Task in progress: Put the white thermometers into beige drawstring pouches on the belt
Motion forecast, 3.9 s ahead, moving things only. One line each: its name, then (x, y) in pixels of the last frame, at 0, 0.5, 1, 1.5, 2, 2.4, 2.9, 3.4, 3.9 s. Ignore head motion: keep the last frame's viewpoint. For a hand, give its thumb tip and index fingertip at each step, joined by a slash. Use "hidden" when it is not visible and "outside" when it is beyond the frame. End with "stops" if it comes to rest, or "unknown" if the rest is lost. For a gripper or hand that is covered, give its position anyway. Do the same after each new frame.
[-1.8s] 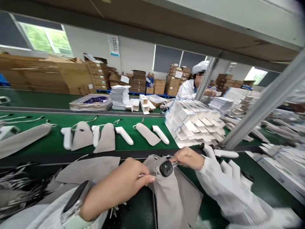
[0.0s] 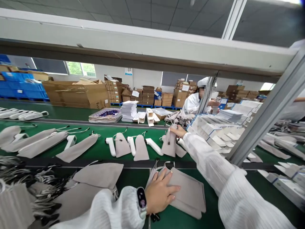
beige drawstring pouch: (169, 142) (199, 149) (199, 149) (199, 149) (199, 149) (199, 149) hidden hidden hidden
white thermometer: (182, 144) (188, 140) (166, 158) (172, 154) (170, 161) hidden hidden hidden hidden
beige drawstring pouch: (185, 189) outside (163, 226) (166, 220) (171, 217) (154, 211) (207, 147) (207, 142) hidden
white thermometer: (154, 146) (154, 146) (154, 146) (154, 146) (154, 146) (154, 146) (154, 146) (191, 142) (191, 136)
beige drawstring pouch: hidden hidden hidden hidden hidden outside outside outside (158, 216)
left hand: (176, 197)/(181, 189) (155, 203)/(152, 195) (156, 189)/(157, 192) (155, 196)/(163, 199) (163, 190)/(159, 196) (157, 174)/(154, 178) (176, 202)/(171, 187) (150, 186)/(154, 176) (144, 186)/(149, 189)
right hand: (171, 128)/(175, 126) (189, 144)/(189, 136) (167, 156)/(176, 140) (173, 150)/(180, 137) (172, 155)/(173, 142) (172, 165)/(167, 184) (199, 141)/(206, 127) (194, 147)/(191, 140) (193, 135)/(199, 126)

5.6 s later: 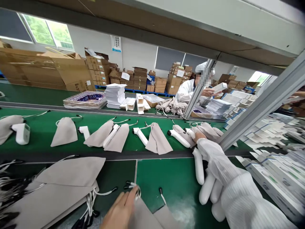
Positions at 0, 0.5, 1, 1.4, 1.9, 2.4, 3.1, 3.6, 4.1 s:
white thermometer: (191, 134) (185, 160) (186, 166) (186, 166) (186, 166) (186, 166) hidden hidden hidden
white thermometer: (179, 138) (179, 138) (182, 130) (171, 125) hidden hidden hidden hidden hidden
beige drawstring pouch: (143, 216) (134, 211) (121, 213) (136, 213) (131, 214) (189, 149) (196, 141) stops
white thermometer: (141, 136) (141, 136) (141, 136) (141, 136) (141, 136) (141, 136) (174, 117) hidden hidden
beige drawstring pouch: hidden hidden hidden hidden (156, 221) (156, 221) (146, 207) (127, 202) (168, 224)
left hand: (126, 206)/(139, 189) (124, 186)/(132, 180) (127, 188)/(123, 196) (140, 183)/(139, 194) (133, 175)/(132, 178) (144, 178)/(143, 169) (137, 181)/(137, 188) (147, 153)/(146, 155) (171, 164)/(171, 171)
right hand: (193, 134)/(195, 134) (187, 174)/(187, 166) (186, 130)/(185, 124) (180, 118)/(186, 107) (155, 172)/(151, 179) (184, 133)/(185, 131) (174, 113)/(178, 107) (147, 149)/(143, 165) (160, 206)/(155, 185)

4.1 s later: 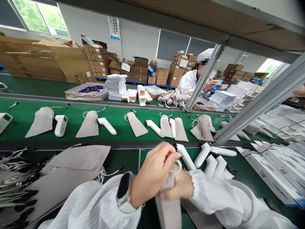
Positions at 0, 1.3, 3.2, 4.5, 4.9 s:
white thermometer: (173, 127) hidden (189, 146) stops
white thermometer: (154, 128) (154, 128) (209, 130) hidden hidden
beige drawstring pouch: hidden (151, 189) (179, 183) (192, 128) (199, 125)
white thermometer: (107, 125) (107, 125) (107, 125) (107, 125) (177, 121)
beige drawstring pouch: hidden hidden hidden (130, 198) (144, 192)
left hand: (174, 150)/(173, 157) (149, 159)/(149, 158) (172, 159)/(170, 167) (147, 182)/(140, 182) (142, 162)/(146, 145)

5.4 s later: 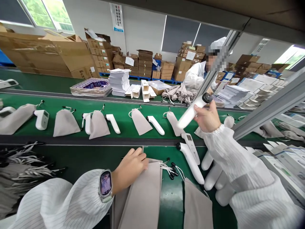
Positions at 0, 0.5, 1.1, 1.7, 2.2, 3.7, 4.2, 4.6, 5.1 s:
white thermometer: (192, 148) (192, 148) (193, 152) (195, 157) (198, 168) stops
beige drawstring pouch: (143, 196) (138, 186) (178, 146) (193, 122) (193, 122) hidden hidden hidden hidden
white thermometer: (156, 125) (156, 125) (156, 125) (156, 125) (178, 120) hidden hidden hidden hidden
beige drawstring pouch: hidden (156, 196) (156, 196) (150, 184) (151, 185) (182, 122) (196, 124) stops
white thermometer: (113, 123) (113, 123) (113, 123) (113, 123) (113, 123) (113, 123) (172, 120) (154, 135) hidden
beige drawstring pouch: hidden hidden hidden hidden hidden (145, 183) (148, 173) (145, 192) (130, 185)
left hand: (147, 165)/(144, 169) (157, 143)/(153, 147) (161, 148)/(163, 147) (140, 170)/(152, 167) (141, 169)/(145, 174) (152, 151)/(156, 144) (141, 168)/(143, 168) (138, 172)/(136, 179) (137, 154)/(136, 160)
right hand: (192, 108)/(201, 98) (154, 137)/(151, 148) (174, 131)/(175, 124) (194, 146)/(187, 138) (179, 123)/(179, 115) (177, 114)/(184, 106) (171, 121)/(169, 115) (153, 122)/(159, 111) (157, 146)/(158, 166)

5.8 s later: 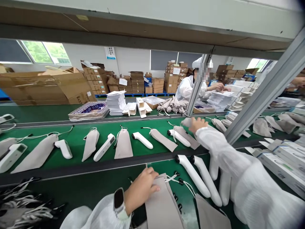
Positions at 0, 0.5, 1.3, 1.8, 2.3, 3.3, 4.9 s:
beige drawstring pouch: (190, 123) (199, 139) (199, 139) (199, 139) (199, 139) hidden hidden
white thermometer: (180, 137) (177, 125) (158, 162) (158, 171) hidden hidden hidden
beige drawstring pouch: (161, 204) (158, 211) (159, 227) (149, 220) (162, 213) (201, 133) hidden
white thermometer: (143, 140) (143, 140) (143, 140) (143, 140) (143, 140) (173, 140) hidden
beige drawstring pouch: hidden hidden hidden hidden hidden (164, 210) (180, 221)
left hand: (159, 187)/(161, 179) (138, 200)/(149, 190) (143, 196)/(148, 197) (152, 174)/(152, 180) (162, 166)/(164, 177) (152, 190)/(150, 196) (174, 164)/(173, 176)
right hand: (188, 126)/(191, 118) (176, 128)/(175, 124) (166, 150)/(163, 140) (155, 165)/(153, 169) (164, 198)/(159, 173) (173, 130)/(176, 118) (177, 191)/(167, 168)

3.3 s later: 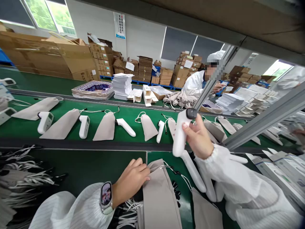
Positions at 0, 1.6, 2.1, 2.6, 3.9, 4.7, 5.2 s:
beige drawstring pouch: (160, 196) (180, 210) (198, 125) hidden hidden hidden hidden
white thermometer: (160, 130) (160, 130) (160, 130) (197, 132) hidden hidden hidden
beige drawstring pouch: hidden hidden (165, 191) (166, 197) (159, 192) (177, 200) (206, 137)
white thermometer: (126, 127) (126, 127) (126, 127) (126, 127) (126, 127) (126, 127) (171, 128)
beige drawstring pouch: hidden hidden hidden hidden hidden outside (180, 210)
left hand: (150, 176)/(147, 181) (181, 156)/(177, 167) (154, 169)/(160, 170) (149, 165)/(153, 166) (163, 152)/(159, 158) (196, 163)/(174, 158) outside/(213, 217)
right hand: (184, 122)/(188, 111) (179, 182)/(170, 159) (193, 122)/(197, 118) (194, 128)/(197, 122) (164, 145)/(160, 157) (184, 192)/(174, 155) (209, 117)/(211, 111)

